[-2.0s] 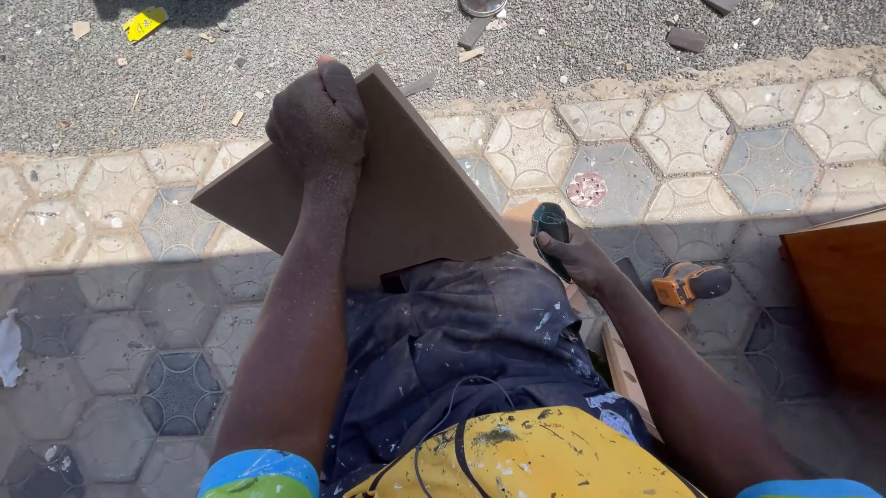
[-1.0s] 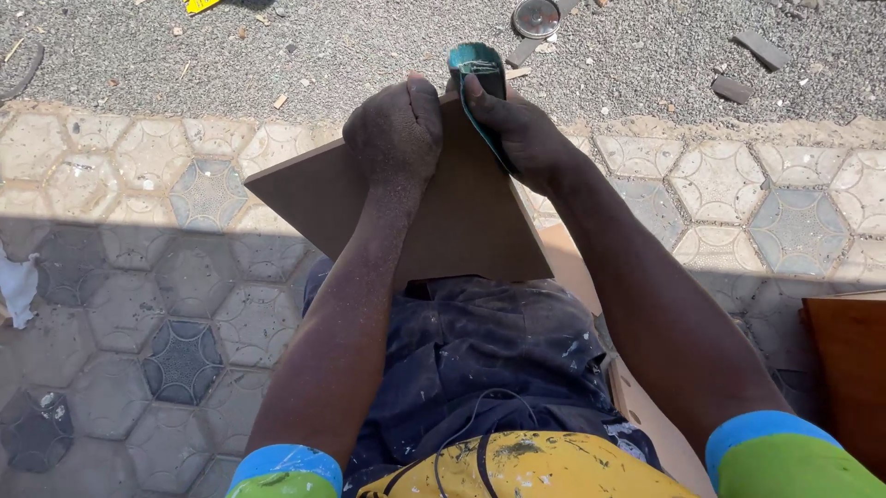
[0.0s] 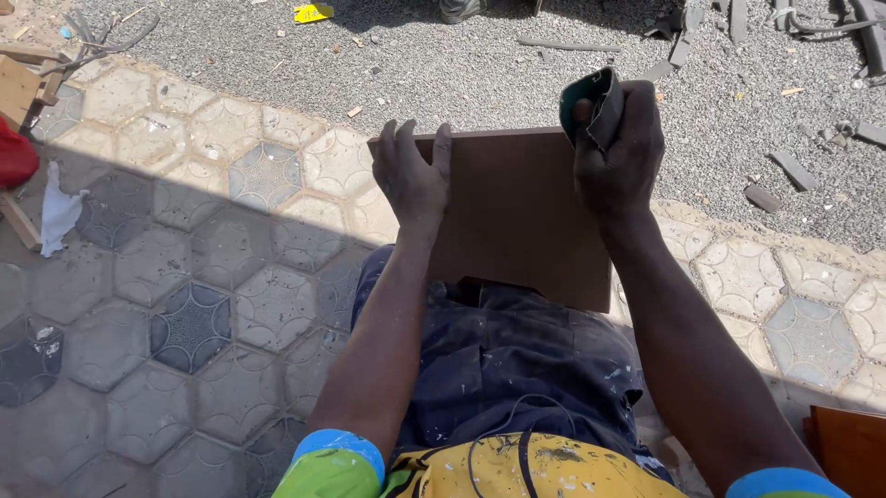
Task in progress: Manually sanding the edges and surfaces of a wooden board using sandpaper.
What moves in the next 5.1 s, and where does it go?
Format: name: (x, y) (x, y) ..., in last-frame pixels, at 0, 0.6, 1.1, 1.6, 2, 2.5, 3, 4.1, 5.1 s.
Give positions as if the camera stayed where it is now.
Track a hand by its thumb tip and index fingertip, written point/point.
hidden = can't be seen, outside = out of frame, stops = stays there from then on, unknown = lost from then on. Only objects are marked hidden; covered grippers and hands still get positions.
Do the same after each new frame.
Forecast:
brown wooden board: (501, 214) (510, 183) (497, 200) (502, 216) (496, 207) (503, 208) (500, 198) (490, 211) (478, 206)
folded dark sandpaper with teal backing: (592, 108) (716, 129) (606, 218) (613, 64) (591, 217) (588, 233) (579, 199) (574, 114) (571, 176)
left hand: (448, 131)/(414, 128) (404, 95)/(413, 114) (580, 86)/(510, 109) (565, 69)/(523, 129) (577, 92)/(513, 133) (575, 130)/(524, 125) (566, 111)/(511, 134) (545, 140)/(510, 132) (547, 162)/(499, 131)
right hand: (588, 100)/(603, 103) (716, 121)/(719, 115) (599, 219)/(598, 223) (616, 69)/(600, 65) (590, 220)/(566, 206) (590, 238)/(572, 237) (576, 203)/(559, 227) (567, 115)/(545, 118) (579, 174)/(547, 190)

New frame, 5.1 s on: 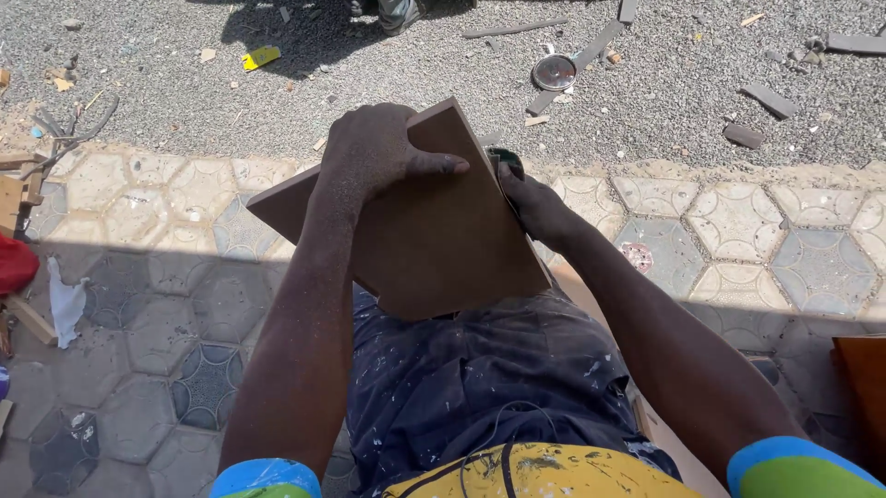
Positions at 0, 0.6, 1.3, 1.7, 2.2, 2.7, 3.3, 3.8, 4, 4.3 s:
brown wooden board: (415, 224) (417, 226) (425, 209) (436, 210) (438, 217) (444, 219) (426, 211) (423, 218) stops
folded dark sandpaper with teal backing: (505, 170) (509, 177) (549, 242) (546, 244) (454, 47) (534, 203) (558, 250) (567, 232) (549, 228) (588, 217)
left hand: (467, 167)/(420, 146) (464, 173)/(414, 90) (480, 133)/(436, 112) (462, 68)/(436, 105) (422, 68)/(434, 120) (488, 161)/(439, 80) (465, 170)/(401, 96) (465, 173)/(398, 99) (464, 173)/(398, 114) (463, 170)/(396, 117)
right hand: (505, 169)/(492, 187) (506, 170)/(491, 190) (539, 244)/(552, 235) (536, 250)/(548, 241) (437, 78)/(463, 70) (529, 189)/(504, 186) (551, 248)/(539, 250) (557, 228)/(559, 220) (545, 233)/(546, 220) (585, 212)/(586, 201)

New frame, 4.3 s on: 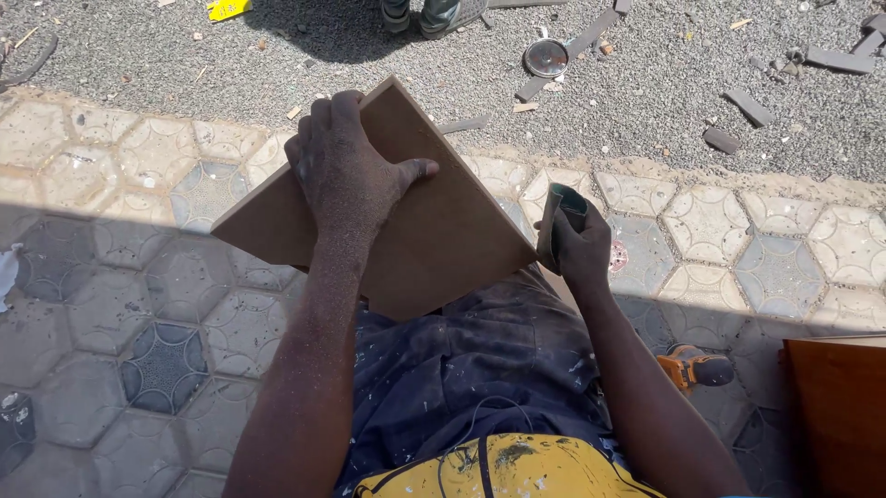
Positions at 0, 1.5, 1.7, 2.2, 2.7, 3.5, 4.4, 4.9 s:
brown wooden board: (395, 224) (387, 231) (386, 231) (379, 232) (392, 235) (395, 224) (395, 227) (400, 233)
folded dark sandpaper with teal backing: (559, 219) (513, 232) (525, 258) (518, 236) (509, 216) (511, 234) (506, 218) (511, 227)
left hand: (438, 168)/(366, 106) (449, 161)/(392, 139) (438, 158)/(381, 145) (437, 157)/(381, 147) (437, 153)/(391, 142) (439, 152)/(384, 140) (451, 158)/(386, 153) (452, 159)/(388, 152)
right hand: (557, 214)/(558, 203) (519, 252)/(513, 219) (529, 268)/(516, 247) (520, 252)/(519, 229) (514, 236)/(511, 221) (521, 242)/(511, 228) (500, 249)/(509, 225) (520, 249)/(522, 240)

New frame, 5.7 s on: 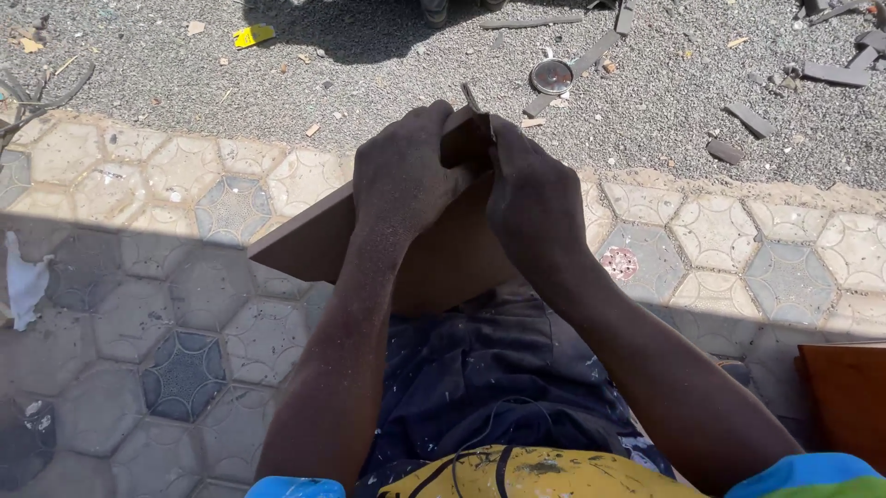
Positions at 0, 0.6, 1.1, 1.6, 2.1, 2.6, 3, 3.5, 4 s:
brown wooden board: (422, 252) (418, 233) (378, 236) (384, 260) (399, 252) (376, 250) (383, 250) (397, 259) (361, 241)
folded dark sandpaper with teal backing: (476, 113) (571, 234) (482, 247) (430, 213) (490, 193) (483, 198) (505, 212) (495, 217) (539, 276)
left hand: (471, 169)/(450, 129) (466, 112)/(408, 105) (363, 91)/(345, 108) (254, 205)/(248, 180) (409, 188)/(406, 150) (431, 181)/(429, 148) (480, 179)/(488, 144) (437, 185)/(392, 176) (451, 250)/(432, 221)
right hand: (496, 156)/(482, 129) (585, 247)/(589, 247) (488, 240)/(484, 235) (440, 205)/(445, 201) (499, 183)/(506, 182) (500, 199)/(489, 195) (523, 214)/(512, 210) (514, 223)/(498, 216) (541, 284)/(528, 273)

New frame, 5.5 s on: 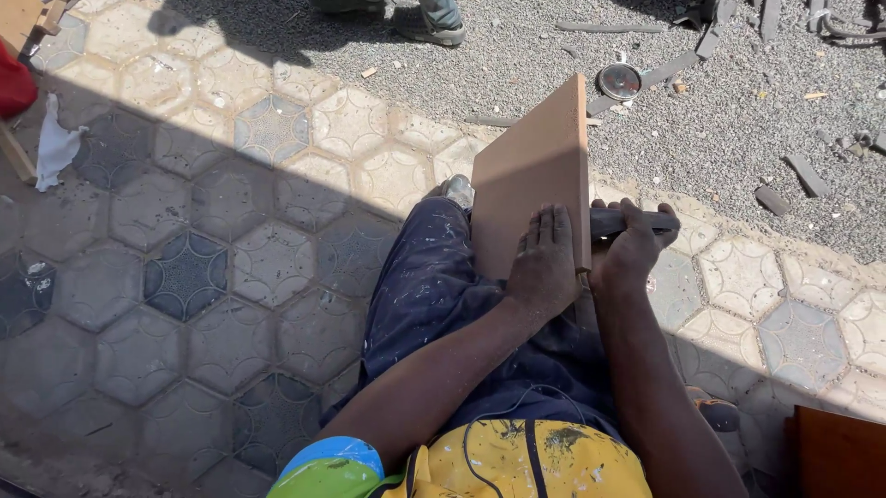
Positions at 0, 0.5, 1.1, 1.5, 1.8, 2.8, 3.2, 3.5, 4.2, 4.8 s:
folded dark sandpaper with teal backing: (626, 221) (627, 235) (634, 240) (596, 275) (594, 294) (595, 288) (598, 246) (600, 237) (596, 242) (635, 223)
left hand: (575, 275)/(556, 207) (571, 269)/(557, 208) (562, 275)/(549, 217) (567, 277)/(554, 216) (562, 278)/(551, 218) (559, 280)/(559, 220) (552, 284)/(558, 224) (553, 282)/(558, 223) (555, 274)/(558, 216) (555, 289)/(567, 223)
right hand: (629, 200)/(662, 206) (651, 217)/(654, 218) (650, 226)/(637, 230) (596, 250)/(598, 268) (590, 266)/(593, 280) (583, 257)/(591, 274) (589, 217)/(599, 234) (587, 211)/(596, 226) (585, 213)/(595, 229) (628, 237)/(629, 204)

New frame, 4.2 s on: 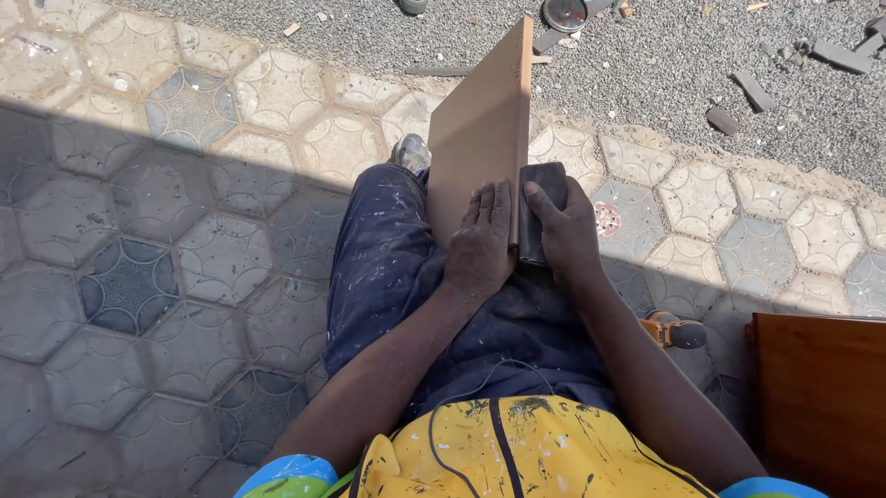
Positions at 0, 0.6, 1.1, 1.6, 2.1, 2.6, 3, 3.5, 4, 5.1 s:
brown wooden board: (482, 141) (482, 157) (478, 159) (482, 147) (485, 150) (483, 163) (490, 160) (482, 140) (474, 111) (529, 128)
folded dark sandpaper with teal backing: (541, 210) (579, 186) (518, 101) (509, 90) (612, 184) (566, 190) (573, 189) (517, 183) (468, 114) (580, 181)
left hand: (509, 244)/(502, 183) (509, 261)/(513, 189) (493, 244)/(494, 187) (496, 221)/(495, 181) (543, 239)/(521, 188) (523, 223)/(520, 205) (428, 164)/(421, 161) (457, 197)/(443, 172) (457, 195)/(447, 162) (527, 181)/(515, 152)
right hand: (526, 181)/(540, 196) (573, 201)/(570, 165) (532, 100)/(504, 93) (527, 93)/(496, 83) (609, 196)/(619, 156) (562, 177)/(578, 183) (567, 173)/(581, 181) (501, 174)/(517, 173) (431, 115)/(462, 109) (562, 192)/(572, 167)

